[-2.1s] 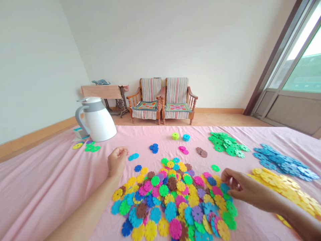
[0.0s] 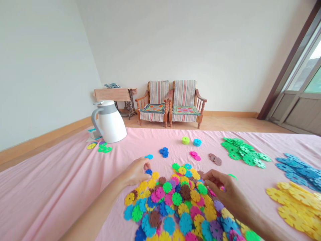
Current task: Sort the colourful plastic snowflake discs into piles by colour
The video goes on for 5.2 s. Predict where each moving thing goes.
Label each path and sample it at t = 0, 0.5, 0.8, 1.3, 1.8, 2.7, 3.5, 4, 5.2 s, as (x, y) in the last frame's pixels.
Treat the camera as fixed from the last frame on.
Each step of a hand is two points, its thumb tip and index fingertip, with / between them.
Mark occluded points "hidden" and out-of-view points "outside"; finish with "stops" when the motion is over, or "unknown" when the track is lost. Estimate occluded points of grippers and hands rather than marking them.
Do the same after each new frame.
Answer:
dark blue snowflake disc: (148, 172) (158, 161) (165, 154) stops
yellow snowflake disc: (155, 175) (155, 175) (155, 175) (157, 174) (166, 172) stops
left hand: (150, 177)/(152, 171) (159, 162)/(159, 160) (164, 151)/(163, 148) (156, 178)/(158, 174) (161, 174)/(162, 172) (161, 182)/(163, 180) (154, 170)/(154, 172) (153, 170)/(153, 171) (150, 166)/(149, 166)
right hand: (204, 181)/(204, 187) (214, 179)/(211, 183) (216, 179)/(214, 183) (216, 181)/(214, 186) (216, 180)/(213, 185) (239, 186)/(236, 186) (238, 176)/(233, 174) (242, 187)/(240, 186) (252, 193)/(250, 196)

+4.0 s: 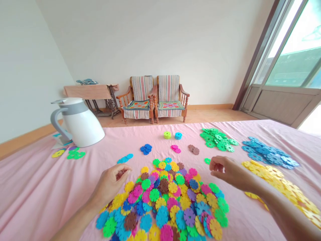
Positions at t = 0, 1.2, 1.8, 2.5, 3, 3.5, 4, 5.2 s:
light blue snowflake disc: hidden (217, 192) (216, 191) (171, 171) (139, 157) (126, 158) stops
left hand: (130, 171)/(132, 172) (126, 168)/(127, 168) (127, 168)/(127, 168) (168, 186)/(171, 183) (139, 155)/(138, 155) (128, 155)/(128, 152) (132, 207)/(138, 191) (142, 171)/(143, 174)
right hand: (214, 173)/(213, 172) (222, 177)/(220, 180) (223, 189)/(222, 191) (191, 190)/(184, 183) (193, 173)/(188, 166) (193, 171)/(189, 167) (193, 172)/(190, 169) (191, 174)/(187, 175)

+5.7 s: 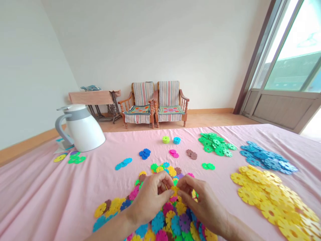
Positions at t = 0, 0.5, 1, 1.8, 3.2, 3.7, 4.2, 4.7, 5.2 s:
yellow snowflake disc: (174, 190) hidden hidden hidden hidden hidden (165, 163) (153, 159) (153, 159)
left hand: (174, 192)/(174, 191) (174, 178)/(175, 167) (147, 162)/(150, 162) (131, 159)/(134, 160) (165, 154)/(166, 150) (169, 153)/(172, 149) (134, 167)/(137, 166) (133, 170)/(137, 171) (133, 172)/(137, 172)
right hand: (180, 192)/(179, 195) (194, 171)/(195, 177) (193, 171)/(195, 177) (193, 172)/(195, 177) (194, 171)/(195, 176) (194, 172)/(195, 176) (170, 162)/(169, 163) (166, 166)/(163, 168) (162, 183)/(158, 184)

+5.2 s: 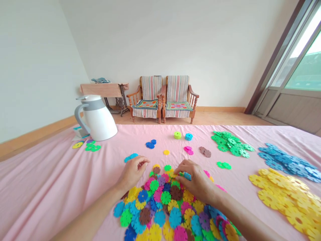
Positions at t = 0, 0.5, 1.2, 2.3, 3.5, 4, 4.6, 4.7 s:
yellow snowflake disc: hidden hidden (169, 174) (172, 151) stops
yellow snowflake disc: hidden hidden hidden (169, 176) (171, 155) stops
yellow snowflake disc: hidden hidden hidden hidden (182, 171) (171, 153) stops
left hand: (147, 163)/(151, 164) (147, 164)/(151, 164) (147, 164)/(152, 164) (146, 166)/(152, 165) (145, 167)/(151, 165) (148, 167)/(155, 164) (152, 173)/(157, 172) (151, 173)/(157, 172)
right hand: (177, 177)/(174, 177) (182, 169)/(180, 173) (171, 175)/(171, 173) (172, 178)/(168, 175) (187, 173)/(184, 170) (180, 154)/(180, 153) (185, 166)/(185, 167) (188, 168)/(188, 170)

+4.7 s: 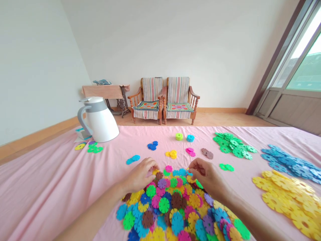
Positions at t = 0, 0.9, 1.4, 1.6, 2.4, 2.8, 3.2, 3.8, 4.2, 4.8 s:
yellow snowflake disc: (155, 171) (166, 152) stops
yellow snowflake disc: hidden (191, 178) (191, 178) (190, 179) (186, 162) (172, 155) stops
yellow snowflake disc: hidden hidden hidden hidden (190, 178) (190, 178) (190, 177) (197, 173) (173, 153) (173, 153)
left hand: (153, 175)/(160, 173) (163, 153)/(163, 150) (140, 175)/(142, 176) (127, 184)/(127, 186) (149, 173)/(152, 175) (151, 176)/(151, 183) stops
right hand: (191, 170)/(190, 171) (197, 171)/(195, 172) (193, 181)/(189, 181) (193, 180)/(192, 187) (190, 161)/(188, 165) (185, 159)/(182, 161) (192, 178)/(190, 179) (189, 168)/(188, 176) (182, 154)/(179, 154) (200, 172)/(202, 171)

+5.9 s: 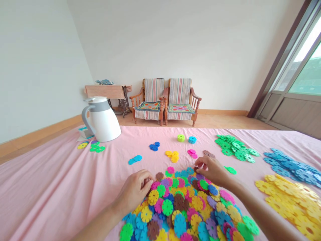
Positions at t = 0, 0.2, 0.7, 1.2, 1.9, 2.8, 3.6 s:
brown snowflake disc: (197, 168) (197, 169) (211, 156) stops
left hand: (152, 180)/(155, 184) (152, 180)/(155, 184) (153, 179)/(155, 184) (153, 179)/(155, 185) (153, 179)/(155, 185) (153, 179)/(155, 184) (160, 180)/(159, 180)
right hand: (199, 169)/(196, 168) (199, 172)/(197, 169) (214, 153)/(213, 152) (192, 171)/(187, 168) (191, 169)/(186, 166) (193, 174)/(195, 175) (187, 181)/(183, 180)

